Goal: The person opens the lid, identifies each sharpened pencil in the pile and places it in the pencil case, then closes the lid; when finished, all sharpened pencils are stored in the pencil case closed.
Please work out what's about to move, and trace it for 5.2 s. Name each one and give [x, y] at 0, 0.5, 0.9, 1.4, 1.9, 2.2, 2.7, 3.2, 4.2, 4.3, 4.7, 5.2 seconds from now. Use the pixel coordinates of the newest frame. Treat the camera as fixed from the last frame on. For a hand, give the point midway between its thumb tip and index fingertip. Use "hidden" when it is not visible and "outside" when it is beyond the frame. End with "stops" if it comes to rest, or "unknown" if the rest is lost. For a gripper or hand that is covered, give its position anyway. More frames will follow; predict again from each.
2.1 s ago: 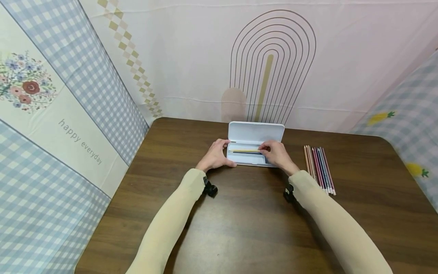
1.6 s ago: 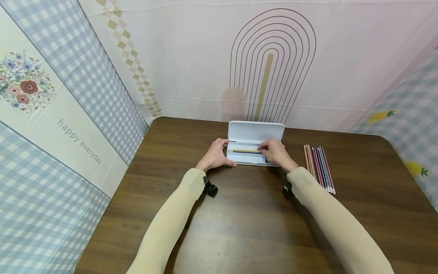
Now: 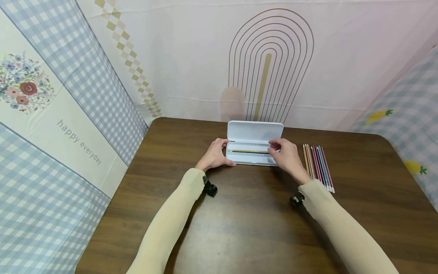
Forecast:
light blue pencil: [324, 167] [324, 167] [324, 167] [324, 167] [324, 167] [326, 167] [328, 166] [329, 167] [322, 158] [318, 158] [303, 155] [287, 151]
right hand: [271, 146] [293, 152] [316, 159] [325, 172] [329, 179] [329, 179] [330, 179] [333, 178] [329, 165] [326, 164] [313, 160] [297, 154]

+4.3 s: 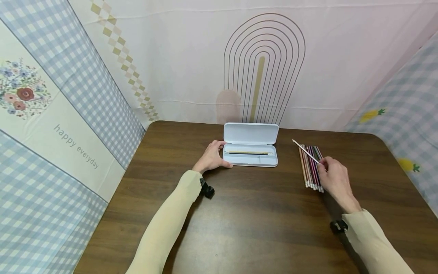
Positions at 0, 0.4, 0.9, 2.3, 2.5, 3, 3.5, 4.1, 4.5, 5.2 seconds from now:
light blue pencil: [313, 158] [298, 155] [282, 151] [249, 148] stops
right hand: [321, 164] [308, 160] [292, 154] [262, 149] stops

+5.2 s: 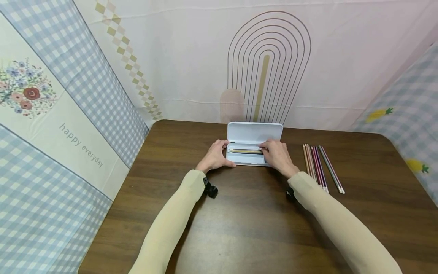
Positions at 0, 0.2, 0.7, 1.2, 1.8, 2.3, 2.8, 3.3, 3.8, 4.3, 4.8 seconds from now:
pink striped pencil: [316, 167] [316, 167] [316, 167] [316, 167] [316, 167] [316, 165] [318, 165] [318, 165] [321, 162] [316, 161] [303, 157]
right hand: [263, 147] [263, 148] [283, 154] [302, 164] [315, 172] [320, 173] [321, 178] [321, 177] [322, 174] [322, 171] [310, 163]

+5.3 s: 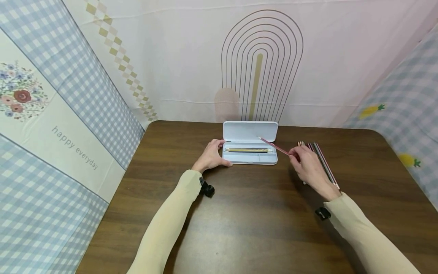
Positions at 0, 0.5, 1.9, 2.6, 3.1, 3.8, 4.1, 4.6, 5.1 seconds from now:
pink striped pencil: [282, 151] [269, 149] [249, 146] stops
right hand: [292, 156] [278, 154] [259, 146] [260, 146] [261, 147] [262, 142] [271, 143] [292, 155] [302, 169]

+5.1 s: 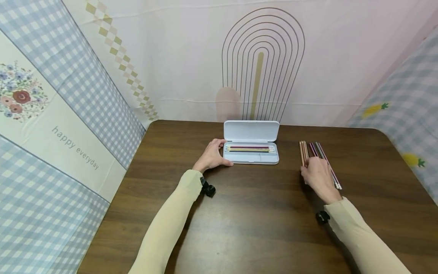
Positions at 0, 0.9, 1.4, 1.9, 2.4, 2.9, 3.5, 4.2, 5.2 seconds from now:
red pencil: [305, 160] [306, 160] [306, 160] [307, 159] [309, 157] [308, 154] [293, 154] [270, 150] [250, 150]
right hand: [304, 169] [310, 170] [307, 171] [306, 171] [306, 167] [312, 165] [301, 161] [279, 154] [262, 149]

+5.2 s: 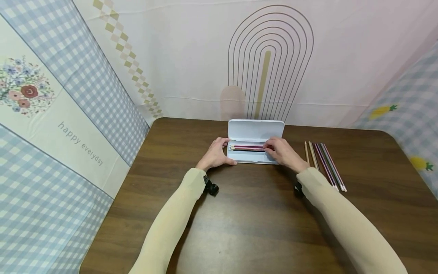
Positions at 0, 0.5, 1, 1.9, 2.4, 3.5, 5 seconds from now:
tan wooden pencil: [309, 161] [309, 161] [309, 161] [309, 161] hidden [308, 162] [295, 151]
right hand: [266, 149] [265, 149] [265, 149] [273, 148] [296, 155] [310, 172] [302, 162]

